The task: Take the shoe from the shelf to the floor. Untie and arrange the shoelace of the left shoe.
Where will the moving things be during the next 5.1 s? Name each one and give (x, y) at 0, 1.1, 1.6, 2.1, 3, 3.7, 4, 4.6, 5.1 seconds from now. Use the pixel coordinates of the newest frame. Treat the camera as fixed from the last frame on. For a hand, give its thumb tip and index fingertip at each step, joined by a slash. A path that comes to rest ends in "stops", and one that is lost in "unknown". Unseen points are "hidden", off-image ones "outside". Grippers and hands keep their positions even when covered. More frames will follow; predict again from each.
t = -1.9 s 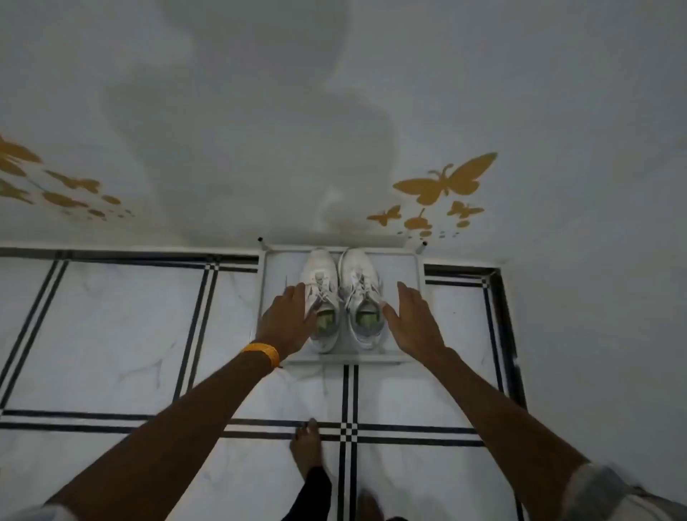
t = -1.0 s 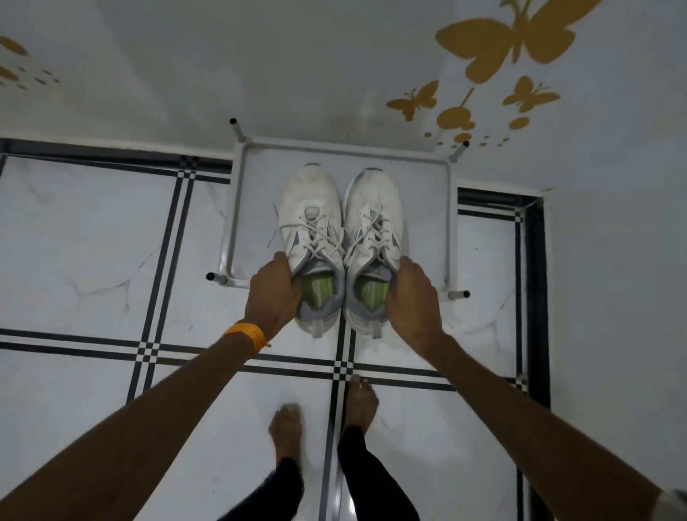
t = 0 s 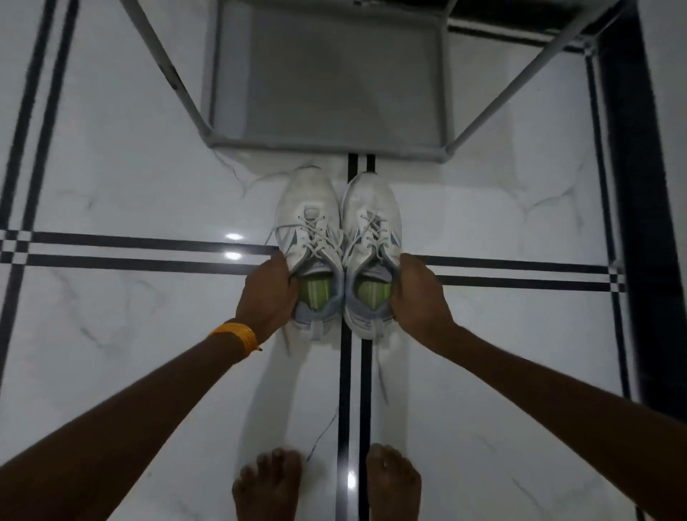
white sneaker with laces: (311, 251) (321, 281) (321, 284) (321, 292) (322, 316) (322, 322) (323, 312) (323, 309) (321, 271)
white sneaker with laces: (371, 254) (375, 336) stops
left hand: (295, 271)/(287, 268) (308, 267)/(306, 262) (322, 274)/(316, 276) (311, 262)/(292, 279) (342, 231)/(345, 250) (334, 235)/(344, 234) (357, 237)/(348, 232) (332, 208)/(334, 224) (234, 250)/(226, 263)
right hand: (394, 283)/(395, 269) (342, 267)/(342, 271) (336, 272)/(353, 280) (341, 274)/(369, 288) (336, 250)/(350, 254) (396, 162)/(392, 192) (389, 178)/(383, 185) (357, 231)/(362, 234) (415, 249)/(423, 244)

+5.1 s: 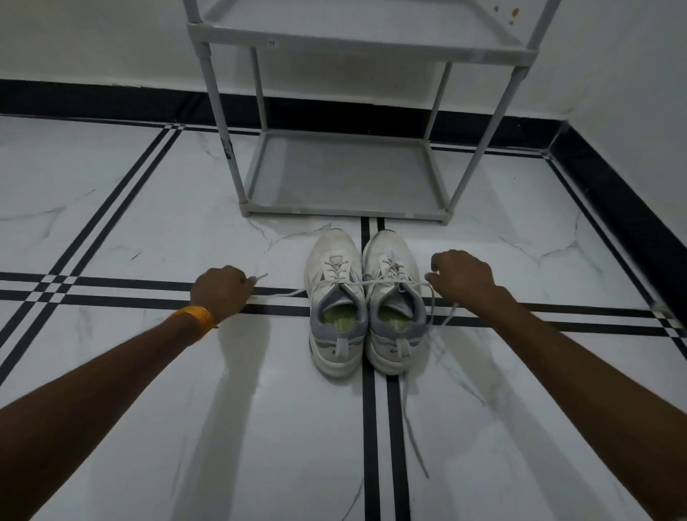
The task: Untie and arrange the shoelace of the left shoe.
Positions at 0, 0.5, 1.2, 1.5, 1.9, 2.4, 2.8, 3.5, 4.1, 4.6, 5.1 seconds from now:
white sneaker with laces: (336, 302) (337, 302) (331, 308) (328, 311) stops
left hand: (252, 277)/(242, 294) (327, 282)/(325, 284) (310, 297)/(309, 290) (310, 280)/(300, 295) (318, 251)/(328, 265) (334, 270)/(332, 269) (338, 280)/(330, 266) (332, 267)/(326, 274) (334, 274)/(331, 266) (335, 268)/(335, 271) (332, 272)/(336, 277)
right hand: (431, 274)/(439, 272) (366, 283)/(360, 289) (367, 306)/(366, 308) (353, 292)/(356, 299) (351, 259)/(336, 257) (344, 275)/(346, 269) (340, 276)/(336, 272) (336, 284)/(342, 265) (343, 275)/(336, 272) (340, 271)/(341, 279) (336, 273)/(343, 269)

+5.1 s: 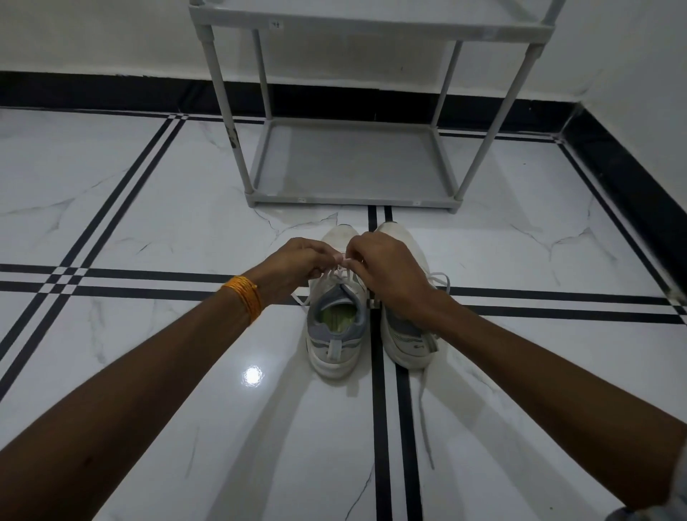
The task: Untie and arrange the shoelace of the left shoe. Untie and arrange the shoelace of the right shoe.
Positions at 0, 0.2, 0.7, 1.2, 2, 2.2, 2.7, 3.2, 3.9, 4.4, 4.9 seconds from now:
white sneaker with laces: (338, 302) (337, 301) (338, 301) (335, 300) (332, 301) (335, 302) (334, 302) (321, 300) (330, 283) stops
left hand: (340, 261)/(344, 266) (335, 262)/(342, 262) (303, 277)/(296, 282) (274, 296)/(281, 290) (333, 278)/(339, 261) (328, 293)/(334, 266) (291, 304)/(297, 289) (280, 299)/(284, 285) (404, 277)/(406, 272) (397, 286)/(381, 287) (393, 291)/(371, 284)
right hand: (345, 261)/(351, 258) (345, 258)/(354, 258) (392, 280)/(397, 286) (405, 285)/(403, 279) (349, 301)/(355, 286) (372, 302)/(368, 295) (375, 296)/(369, 288) (362, 296)/(358, 292) (437, 277)/(433, 284) (409, 299)/(424, 295) (396, 303)/(421, 298)

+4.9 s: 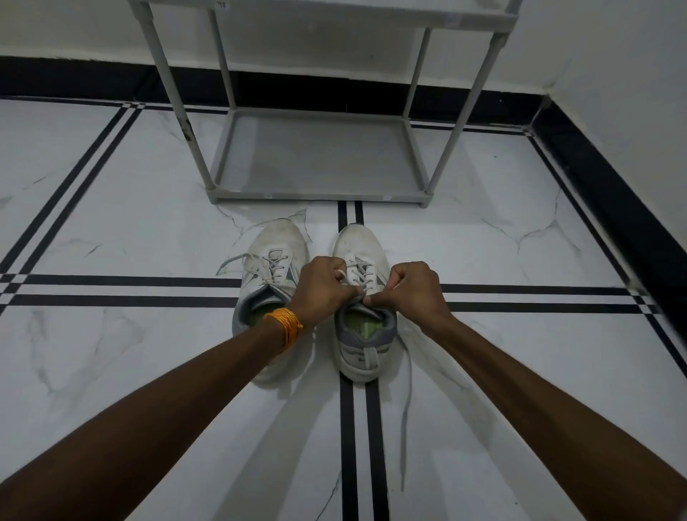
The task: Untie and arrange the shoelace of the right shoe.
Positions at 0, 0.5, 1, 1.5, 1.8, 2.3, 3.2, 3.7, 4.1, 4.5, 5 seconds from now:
white sneaker with laces: (362, 302) (352, 298) (352, 299) (350, 302) (350, 302) (352, 299) (346, 297) (343, 295) (342, 298) stops
left hand: (360, 291)/(336, 285) (335, 236)/(311, 259) (371, 246)/(348, 248) (357, 230)/(361, 237) (360, 247)/(364, 232) (365, 240)/(361, 243) (290, 249)/(276, 255) (309, 257)/(311, 252) (332, 278)/(333, 279) (321, 284)/(319, 283) (309, 275)/(304, 279)
right hand: (363, 304)/(388, 298) (381, 246)/(392, 273) (371, 208)/(367, 212) (376, 200)/(373, 219) (374, 125)/(370, 145) (376, 224)/(374, 227) (414, 255)/(434, 254) (378, 272)/(382, 268) (359, 282)/(362, 283) (369, 290)/(367, 288) (372, 277)/(378, 288)

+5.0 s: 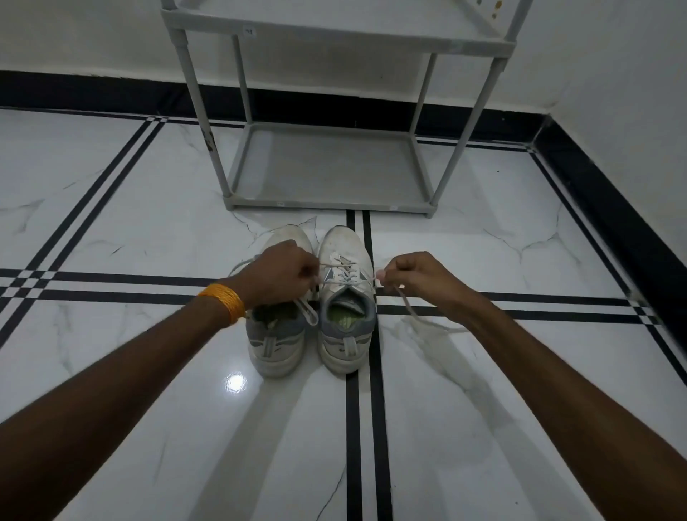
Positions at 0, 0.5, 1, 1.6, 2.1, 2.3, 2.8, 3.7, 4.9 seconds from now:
left hand: (319, 275)/(314, 279) (346, 252)/(353, 258) (358, 269)/(343, 254) (355, 269)/(347, 267) (350, 261)/(353, 259) (351, 264)/(349, 269) (346, 265)/(351, 274) (331, 274)/(333, 270) (299, 269)/(304, 264)
right hand: (379, 278)/(384, 288) (368, 259)/(359, 252) (359, 269)/(365, 262) (354, 271)/(349, 265) (355, 268)/(354, 270) (357, 265)/(357, 269) (353, 269)/(356, 267) (383, 285)/(389, 286) (405, 294)/(411, 298)

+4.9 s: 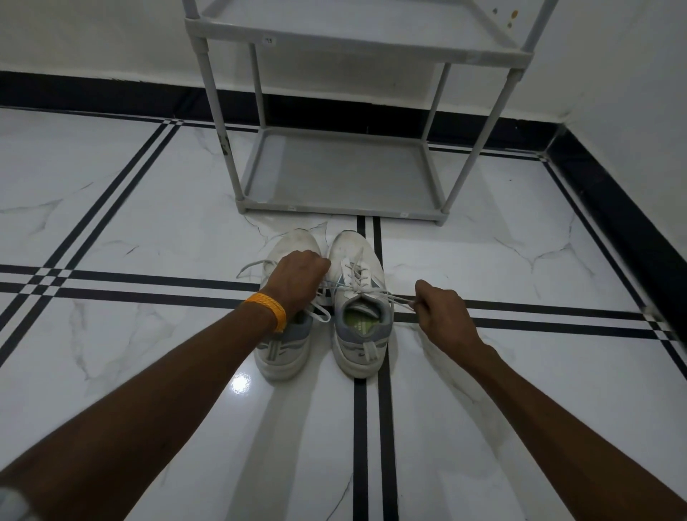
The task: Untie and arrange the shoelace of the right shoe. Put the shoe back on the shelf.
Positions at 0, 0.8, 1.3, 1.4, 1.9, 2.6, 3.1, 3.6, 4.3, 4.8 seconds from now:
white sneaker with laces: (287, 304) (287, 304) (287, 304) (287, 304) (287, 304) (287, 304) (287, 305) (299, 249) hidden hidden
white sneaker with laces: (360, 303) (360, 303) (360, 304) (359, 304) (358, 304) (358, 306) (358, 307) (360, 283) (459, 9) outside
left hand: (310, 274)/(316, 269) (350, 281)/(354, 279) (345, 286)/(356, 261) (360, 291)/(370, 273) (356, 296)/(357, 290) (330, 298)/(338, 290) (292, 295)/(267, 268) (284, 291)/(279, 274) (291, 3)/outside outside
right hand: (416, 301)/(422, 306) (374, 287)/(372, 281) (377, 290)/(380, 292) (375, 297)/(379, 290) (387, 301)/(383, 290) (397, 304)/(392, 297) (365, 307)/(384, 289) (383, 293)/(383, 284) (538, 20)/(513, 3) outside

